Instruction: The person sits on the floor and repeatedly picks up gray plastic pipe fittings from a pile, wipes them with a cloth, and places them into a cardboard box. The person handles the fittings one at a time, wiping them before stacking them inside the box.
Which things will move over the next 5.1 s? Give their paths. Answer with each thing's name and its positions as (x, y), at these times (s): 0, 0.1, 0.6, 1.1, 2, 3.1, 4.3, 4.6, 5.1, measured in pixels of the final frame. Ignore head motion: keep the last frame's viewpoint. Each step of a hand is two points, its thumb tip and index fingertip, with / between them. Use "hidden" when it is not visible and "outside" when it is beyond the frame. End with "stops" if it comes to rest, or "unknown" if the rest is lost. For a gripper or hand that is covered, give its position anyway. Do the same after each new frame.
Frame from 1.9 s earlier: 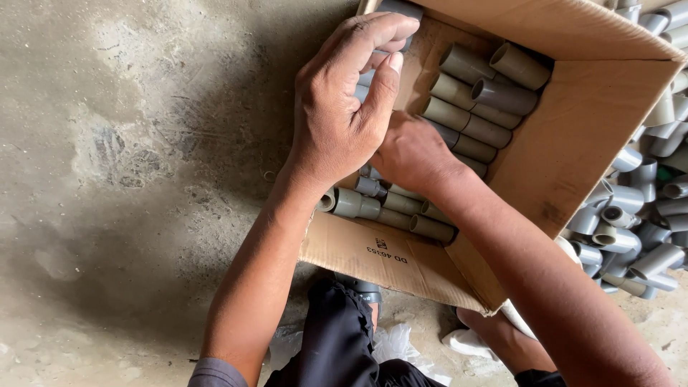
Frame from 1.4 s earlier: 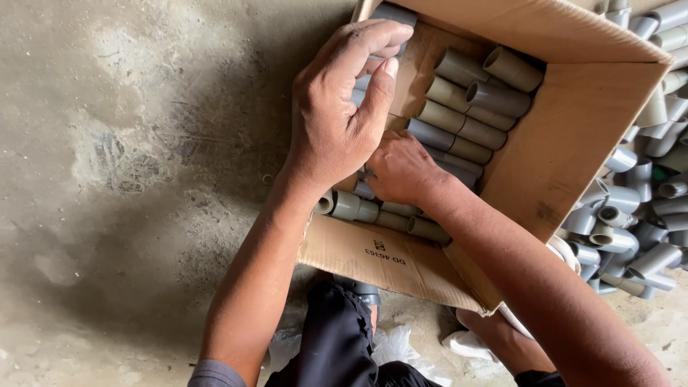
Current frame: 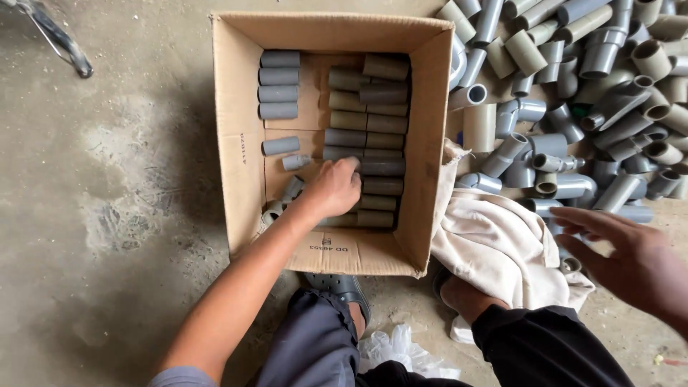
cream cloth: (501, 247) (501, 247) (501, 247) (569, 249) (676, 249) outside outside outside (682, 260)
olive pipe coupling: hidden hidden hidden hidden hidden hidden (531, 212) (554, 206) (602, 193)
left hand: (351, 174)/(354, 179) (349, 169)/(358, 169) (350, 95)/(355, 74) (481, 99)/(496, 91) (647, 59)/(667, 30) (594, 213)/(570, 209) (543, 165)/(536, 188) (541, 176)/(536, 198) (633, 191)/(625, 180)
right hand: (562, 245)/(552, 210) (536, 237)/(525, 206) (476, 246)/(475, 222) (447, 230)/(455, 222) (540, 262)/(544, 247) (640, 182)/(637, 177) (556, 221)/(568, 202) (574, 220)/(575, 210) (567, 220)/(554, 217)

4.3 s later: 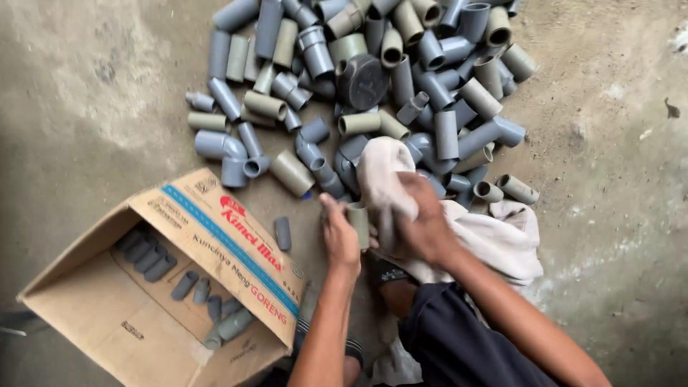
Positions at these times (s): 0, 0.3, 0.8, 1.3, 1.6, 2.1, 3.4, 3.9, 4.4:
cream cloth: (446, 215) (439, 219) (447, 225) (436, 184) (425, 187) (433, 196) (406, 193) (342, 268) (342, 268)
olive pipe coupling: (358, 228) (356, 220) (353, 204) (352, 138) (382, 195) (336, 175) (248, 241) (122, 280) hidden
olive pipe coupling: (359, 124) (359, 124) (359, 124) (386, 162) (404, 188) (349, 161) (270, 215) (145, 256) hidden
olive pipe coupling: (391, 126) (391, 126) (391, 126) (391, 126) (388, 125) (384, 123) (268, 184) hidden hidden
left hand: (325, 193)/(359, 197) (336, 198)/(368, 204) (372, 187)/(373, 172) (369, 149)/(356, 131) (408, 175)/(405, 176) (362, 150)/(361, 156) (264, 222)/(260, 187) (152, 282)/(126, 245) (246, 255)/(210, 235)
right hand: (386, 219)/(381, 197) (384, 218)/(374, 213) (391, 213)/(384, 215) (468, 142)/(449, 154) (417, 139)/(411, 139) (412, 150)/(413, 128) (434, 178)/(436, 170) (382, 226)/(390, 200) (194, 318)/(172, 298)

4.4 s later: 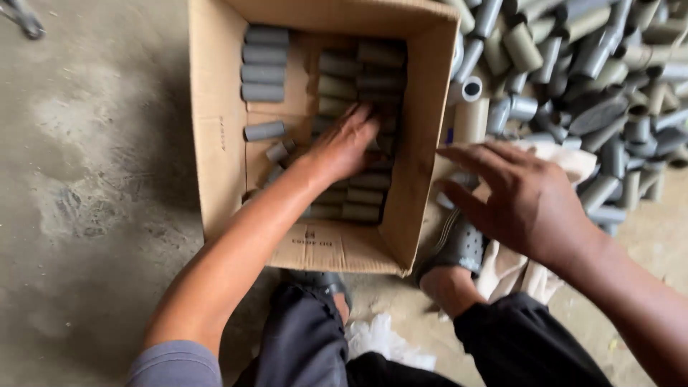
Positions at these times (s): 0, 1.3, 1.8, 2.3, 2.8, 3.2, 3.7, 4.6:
cream cloth: (521, 253) (521, 253) (521, 253) (521, 253) (521, 253) (544, 209) (575, 236) (529, 229)
olive pipe coupling: hidden (375, 100) (376, 73) (381, 87) (385, 100) stops
left hand: (383, 151)/(389, 108) (389, 121)/(385, 90) (389, 134)/(368, 102) (354, 118)/(348, 85) (348, 78)/(352, 66) (367, 67)/(357, 61) (605, 59)/(610, 54) (319, 113)/(326, 123)
right hand: (443, 184)/(443, 149) (399, 99)/(400, 93) (416, 71)/(415, 72) (393, 102)/(393, 99) (523, 143)/(545, 111) (538, 216)/(537, 205) (557, 226)/(546, 218) (571, 234)/(571, 221)

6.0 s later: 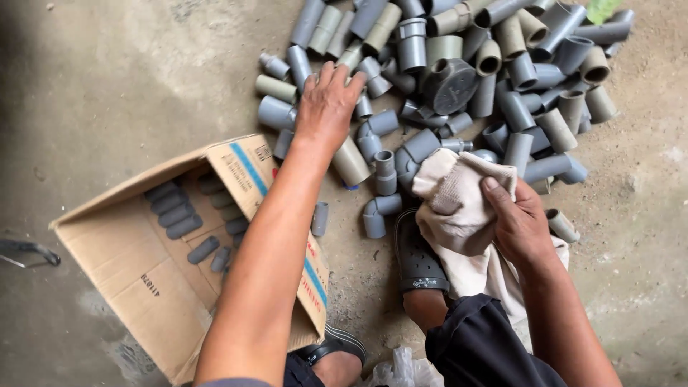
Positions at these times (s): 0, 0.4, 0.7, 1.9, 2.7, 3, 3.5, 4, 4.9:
cream cloth: (468, 220) (500, 216) (510, 232) (538, 237) (504, 206) (514, 197) (548, 233) (498, 234) (455, 242)
olive pipe coupling: (342, 84) hidden hidden hidden (356, 77) (365, 103) (379, 141) (391, 175) (216, 268)
slim olive pipe coupling: (276, 89) (276, 89) (276, 89) (276, 89) (276, 89) (278, 90) (405, 125) (397, 149) (224, 260)
left hand: (334, 99)/(360, 80) (435, 142)/(431, 131) (450, 133)/(440, 152) (436, 145)/(430, 140) (365, 86)/(360, 28) (287, 89)/(286, 84) (447, 118)/(439, 118) (393, 141)/(399, 140) (230, 276)/(214, 260)
right hand: (489, 181)/(478, 168) (492, 153)/(476, 161) (458, 163)/(449, 162) (454, 184)/(475, 143) (531, 146)/(518, 150) (547, 155)/(530, 151) (443, 170)/(442, 128) (457, 192)/(457, 176) (477, 209)/(482, 175)

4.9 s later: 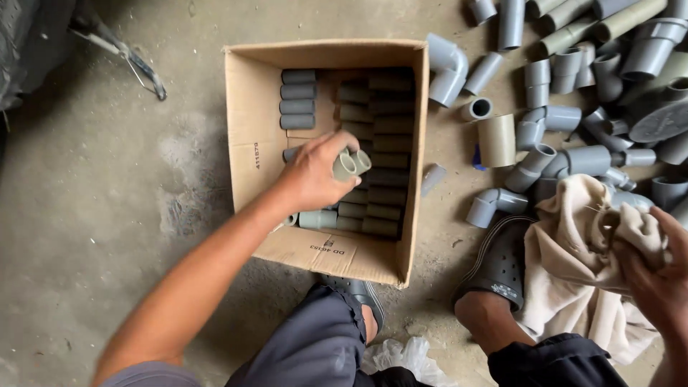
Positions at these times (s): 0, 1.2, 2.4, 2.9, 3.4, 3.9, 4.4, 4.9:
cream cloth: (586, 263) (572, 254) (616, 271) (677, 263) outside (683, 261) (661, 226) outside
olive pipe coupling: (344, 167) (386, 221) hidden hidden hidden hidden hidden hidden
gray-green pipe coupling: hidden hidden hidden hidden outside (649, 153) (611, 141) (595, 160)
left hand: (354, 181)/(352, 157) (378, 247)/(393, 195) (512, 131)/(509, 134) outside outside (654, 102)/(639, 105) (659, 110)/(633, 113) (642, 129)/(626, 133)
right hand: (621, 244)/(651, 212) (602, 248)/(636, 212) (677, 241)/(636, 223) outside outside outside outside (687, 182)/outside

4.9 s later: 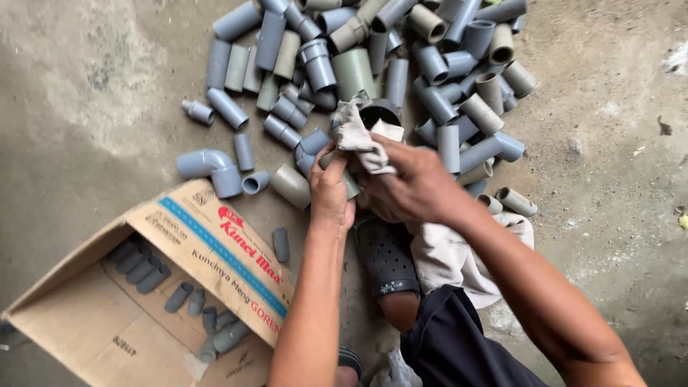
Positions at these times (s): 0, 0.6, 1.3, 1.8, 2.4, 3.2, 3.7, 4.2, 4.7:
cream cloth: (435, 220) (439, 220) (431, 186) (450, 226) (432, 183) (420, 234) (413, 221) (435, 200) (412, 211)
gray-green pipe coupling: (341, 175) (371, 139) (319, 182) (377, 174) (330, 191) (337, 202) (358, 218) (192, 309) (184, 350)
olive pipe coupling: hidden (383, 111) (326, 153) (393, 143) (330, 159) (330, 163) (356, 171) (160, 258) (180, 316)
olive pipe coupling: (427, 24) (427, 24) (427, 24) (427, 24) (396, 78) (351, 154) (249, 221) (118, 306) hidden
left hand: (345, 137)/(345, 141) (398, 119)/(375, 100) (334, 153)/(322, 140) (395, 142)/(397, 126) (320, 159)/(331, 142) (320, 167)/(331, 145) (346, 177)/(354, 153) (154, 280)/(165, 234) (177, 325)/(176, 293)
right hand: (378, 169)/(365, 153) (410, 114)/(378, 120) (464, 51)/(476, 47) (414, 156)/(419, 168) (417, 20)/outside (382, 151)/(381, 145) (427, 118)/(416, 136) (469, 187)/(453, 192) (350, 185)/(354, 195)

